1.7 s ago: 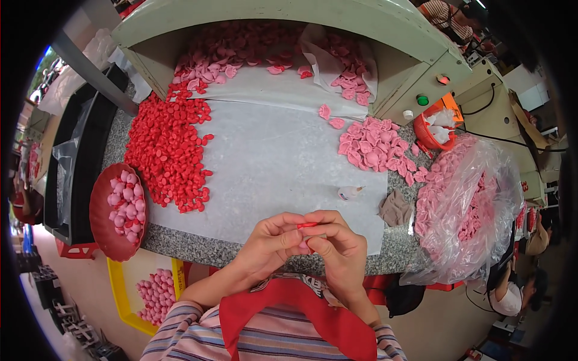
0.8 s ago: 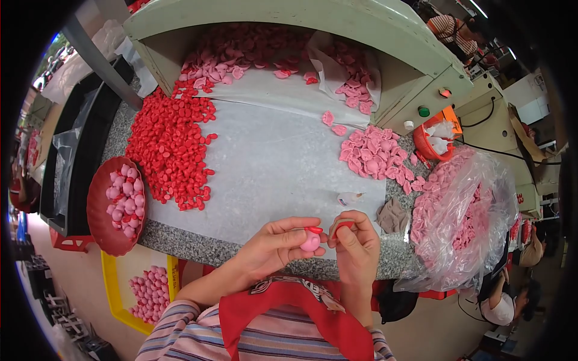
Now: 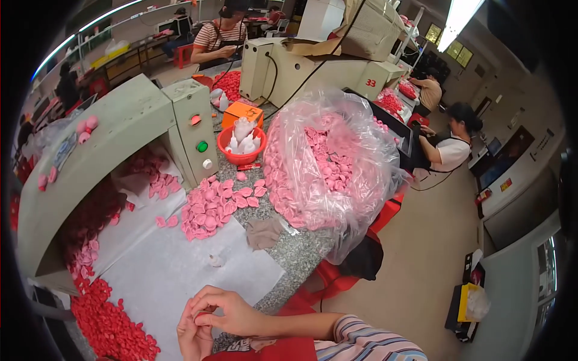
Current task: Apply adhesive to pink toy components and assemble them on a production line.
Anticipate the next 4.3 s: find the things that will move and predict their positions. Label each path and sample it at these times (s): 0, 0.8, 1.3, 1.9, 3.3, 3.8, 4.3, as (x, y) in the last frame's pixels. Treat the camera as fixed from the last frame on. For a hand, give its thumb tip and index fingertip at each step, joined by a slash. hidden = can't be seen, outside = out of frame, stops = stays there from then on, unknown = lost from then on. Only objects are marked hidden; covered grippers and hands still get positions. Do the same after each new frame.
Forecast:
pink round toy with red feet: hidden (201, 319) hidden hidden hidden (220, 309) (218, 302)
left hand: (190, 319)/(190, 296) (184, 313)/(191, 296) (192, 315)/(198, 299) (192, 315)/(201, 299) (194, 316)/(191, 295) (203, 306)/(208, 285) (200, 289)/(220, 286)
right hand: (200, 317)/(197, 313) (199, 316)/(198, 310) (199, 317)/(201, 310) (202, 316)/(204, 312) (205, 316)/(207, 312) (222, 274)/(216, 270) (226, 300)/(219, 293)

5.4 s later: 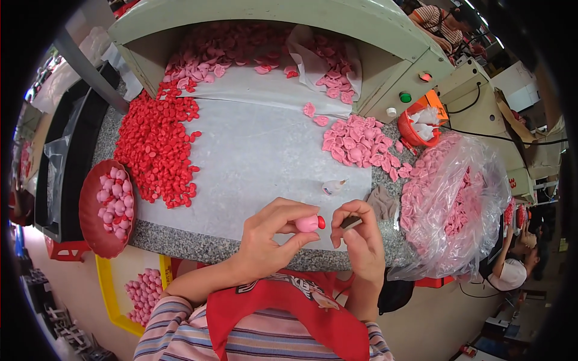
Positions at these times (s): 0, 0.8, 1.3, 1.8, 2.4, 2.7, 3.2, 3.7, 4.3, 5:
pink round toy with red feet: (309, 224) (301, 224) (305, 220) (302, 218) (303, 225) (304, 221) (306, 219) (220, 197) (215, 195) hidden
small red sanding piece: (351, 222) (316, 233) (347, 213) (332, 218) (315, 218) (331, 218) (326, 222) (403, 202) hidden hidden
left hand: (310, 237)/(316, 210) (305, 234)/(306, 211) (308, 235)/(308, 209) (310, 232)/(303, 205) (306, 234)/(302, 212) (308, 235)/(304, 213) (310, 232)/(306, 209) (226, 205)/(223, 186) (194, 194)/(199, 182) (250, 124)/(250, 115)
right hand: (338, 236)/(343, 209) (322, 225)/(330, 221) (350, 207)/(355, 205) (338, 209)/(332, 209) (323, 217)/(324, 218) (343, 205)/(335, 214) (333, 211)/(329, 220) (408, 192)/(411, 188) (364, 195)/(369, 184) (325, 187)/(334, 177)

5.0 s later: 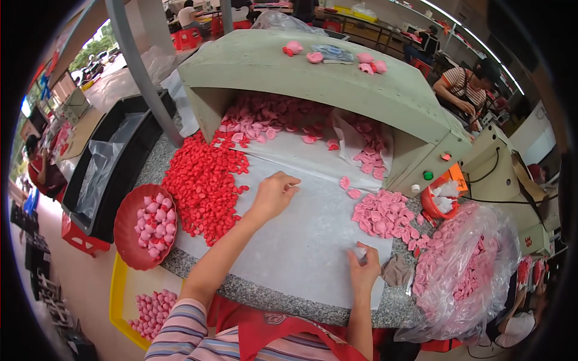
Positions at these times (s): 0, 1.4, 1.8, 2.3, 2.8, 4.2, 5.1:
small white glue bottle: (359, 253) (367, 256) (373, 260) (374, 268) (339, 299) (339, 299) hidden
pink toy half with red feet: hidden hidden (324, 211) (321, 248) (321, 260) (322, 263) (324, 266)
left hand: (295, 189)/(296, 181) (318, 147)/(308, 141) (318, 213)/(318, 194) (306, 238)/(328, 234) (304, 246)/(325, 245) (307, 253)/(326, 248) (311, 255)/(328, 251)
right hand: (351, 253)/(360, 246) (361, 252)/(369, 248) (367, 257)/(373, 248) (372, 280)/(382, 262) (331, 304)/(348, 290) (330, 304)/(340, 292) unknown

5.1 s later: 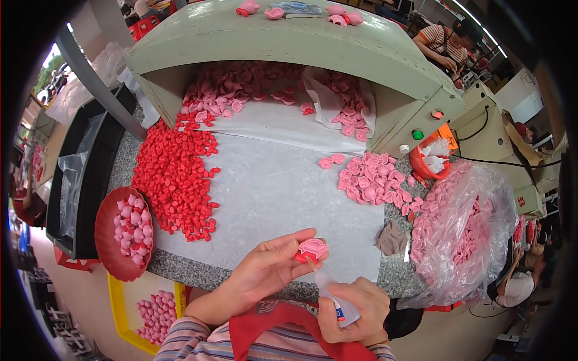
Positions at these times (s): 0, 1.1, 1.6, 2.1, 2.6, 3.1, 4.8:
small white glue bottle: hidden (338, 302) (340, 301) (348, 297) (345, 299) (332, 307) (351, 300)
left hand: (294, 241)/(313, 231) (293, 241)/(315, 232) (293, 244)/(315, 234) (293, 243)/(312, 232) (294, 246)/(311, 232) (293, 247)/(310, 233) (283, 242)/(300, 227)

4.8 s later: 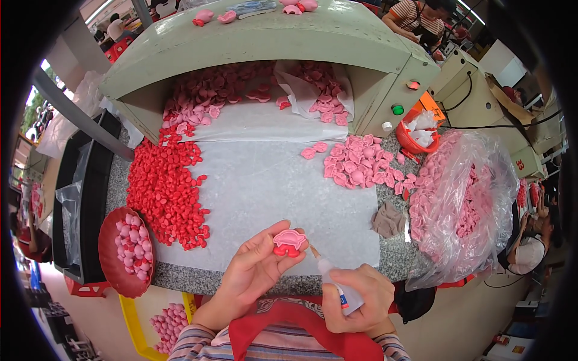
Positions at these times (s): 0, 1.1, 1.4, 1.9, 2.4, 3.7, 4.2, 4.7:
small white glue bottle: (341, 289) (338, 291) (336, 291) (329, 296) (327, 302) (322, 299) stops
right hand: (328, 284)/(340, 273) (327, 285)/(336, 274) (324, 286)/(330, 275) (319, 291)/(323, 280) (318, 298)/(319, 287) (312, 297)/(315, 283) (308, 293)/(315, 279) (306, 295)/(314, 280)

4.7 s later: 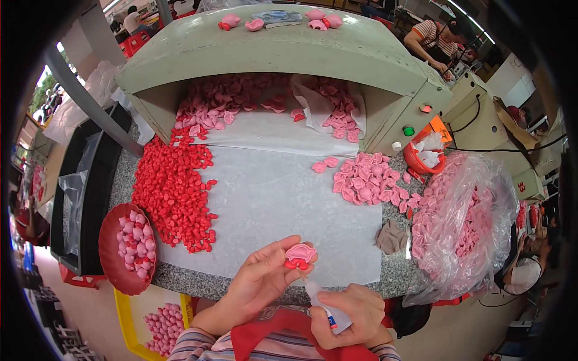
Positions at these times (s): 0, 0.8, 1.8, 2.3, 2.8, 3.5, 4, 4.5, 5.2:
small white glue bottle: (329, 310) (360, 238) (345, 243) (357, 250) (359, 270) (339, 287) (338, 293) (334, 299) (332, 304)
pink toy half with red feet: (300, 256) (298, 251) (290, 245) (306, 248) (310, 249) (307, 255) (310, 257) (307, 260) (309, 265)
pink toy half shell: hidden hidden (331, 232) (341, 240) (330, 252) (314, 258) (316, 262) (314, 264) (315, 268)
left hand: (278, 248)/(300, 238) (278, 245)/(296, 236) (270, 238)/(287, 228) (286, 239)/(304, 233) (290, 243)/(308, 234) (294, 254)/(307, 238) (298, 267)/(309, 243) (299, 275)/(308, 246) (300, 277)/(309, 251)
right hand: (314, 305)/(324, 291) (348, 236)/(355, 228) (336, 240)/(339, 229) (355, 240)/(338, 229) (329, 263)/(333, 244) (313, 269)/(323, 252) (312, 268)/(323, 258) (310, 269)/(321, 263) (310, 275)/(322, 270)

